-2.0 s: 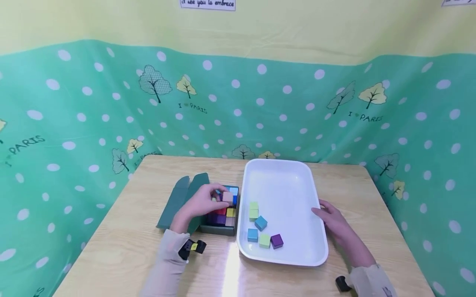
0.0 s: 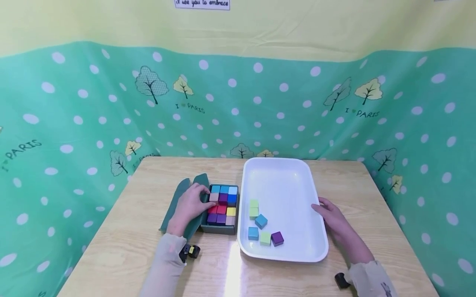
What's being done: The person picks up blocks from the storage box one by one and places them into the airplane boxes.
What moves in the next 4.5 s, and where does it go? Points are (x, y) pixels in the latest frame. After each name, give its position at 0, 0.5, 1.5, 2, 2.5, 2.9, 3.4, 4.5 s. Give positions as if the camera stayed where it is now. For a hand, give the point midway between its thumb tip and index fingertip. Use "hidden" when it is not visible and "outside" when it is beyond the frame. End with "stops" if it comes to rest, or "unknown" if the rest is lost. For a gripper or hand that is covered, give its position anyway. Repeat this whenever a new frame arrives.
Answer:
purple block: (277, 238) (277, 238) (277, 238) (285, 233) (292, 227) (289, 217) (268, 206) (228, 205)
left hand: (209, 200) (209, 200) (284, 236) (275, 247) (286, 237) (289, 226) (269, 211) (230, 208)

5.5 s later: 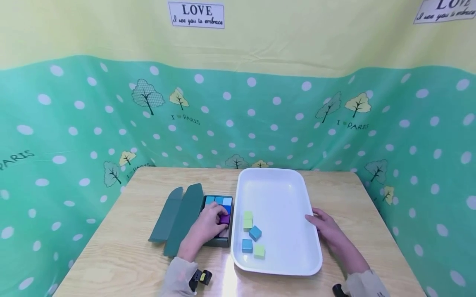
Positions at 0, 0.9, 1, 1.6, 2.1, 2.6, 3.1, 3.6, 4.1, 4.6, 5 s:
light green block: (248, 215) (248, 215) (248, 215) hidden hidden (267, 206) (269, 202) (250, 203) (210, 207) (210, 218) (214, 218)
left hand: (224, 223) (242, 210) (247, 210) (251, 214) (258, 215) (267, 211) (271, 205) (250, 206) (212, 209) (210, 220) (213, 221)

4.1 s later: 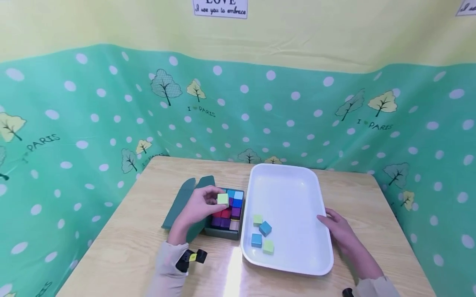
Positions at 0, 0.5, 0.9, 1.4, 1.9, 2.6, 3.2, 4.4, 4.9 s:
light green block: (222, 200) (222, 210) (226, 210) stops
blue block: (265, 229) (265, 229) (265, 229) (265, 229) (265, 229) (265, 229) (265, 229) (281, 219) (279, 208)
left hand: (224, 202) (222, 212) (224, 214) (226, 213) (226, 214) (235, 211) (281, 228) (279, 224) (279, 213)

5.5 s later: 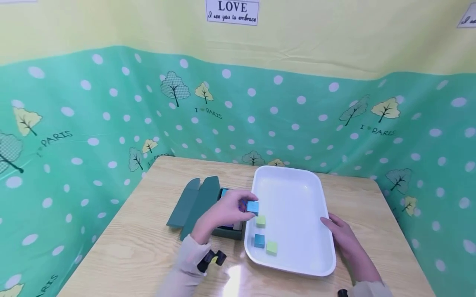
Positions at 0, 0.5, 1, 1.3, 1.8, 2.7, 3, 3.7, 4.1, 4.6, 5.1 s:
blue block: (253, 207) (224, 205) (217, 211) (218, 210) (221, 209) stops
light green block: (260, 221) (260, 221) (260, 221) (260, 221) (260, 221) (260, 221) (260, 221) hidden hidden (266, 213) (248, 208)
left hand: (254, 209) (224, 207) (216, 212) (218, 211) (221, 210) (224, 204) (250, 198) (263, 220) (260, 226) (265, 217) (249, 212)

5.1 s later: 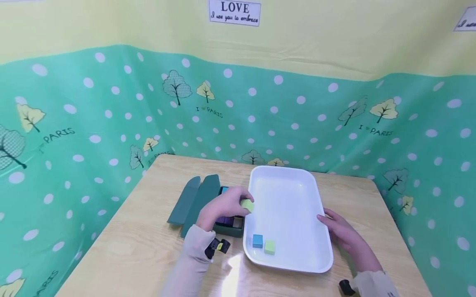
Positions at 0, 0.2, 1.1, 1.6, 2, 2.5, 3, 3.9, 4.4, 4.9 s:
light green block: (248, 205) (239, 207) (236, 212) (238, 216) stops
left hand: (249, 209) (240, 209) (236, 216) (237, 219) (237, 221) (237, 222) (246, 221) (274, 247) (269, 246) (280, 239)

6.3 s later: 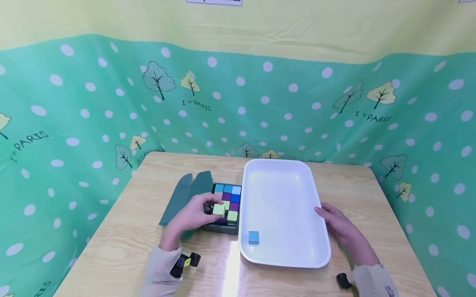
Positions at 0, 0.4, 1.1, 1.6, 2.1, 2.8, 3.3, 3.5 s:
left hand: (218, 212) (219, 214) (223, 218) (230, 217) (257, 229) (257, 230) (254, 234) (255, 230)

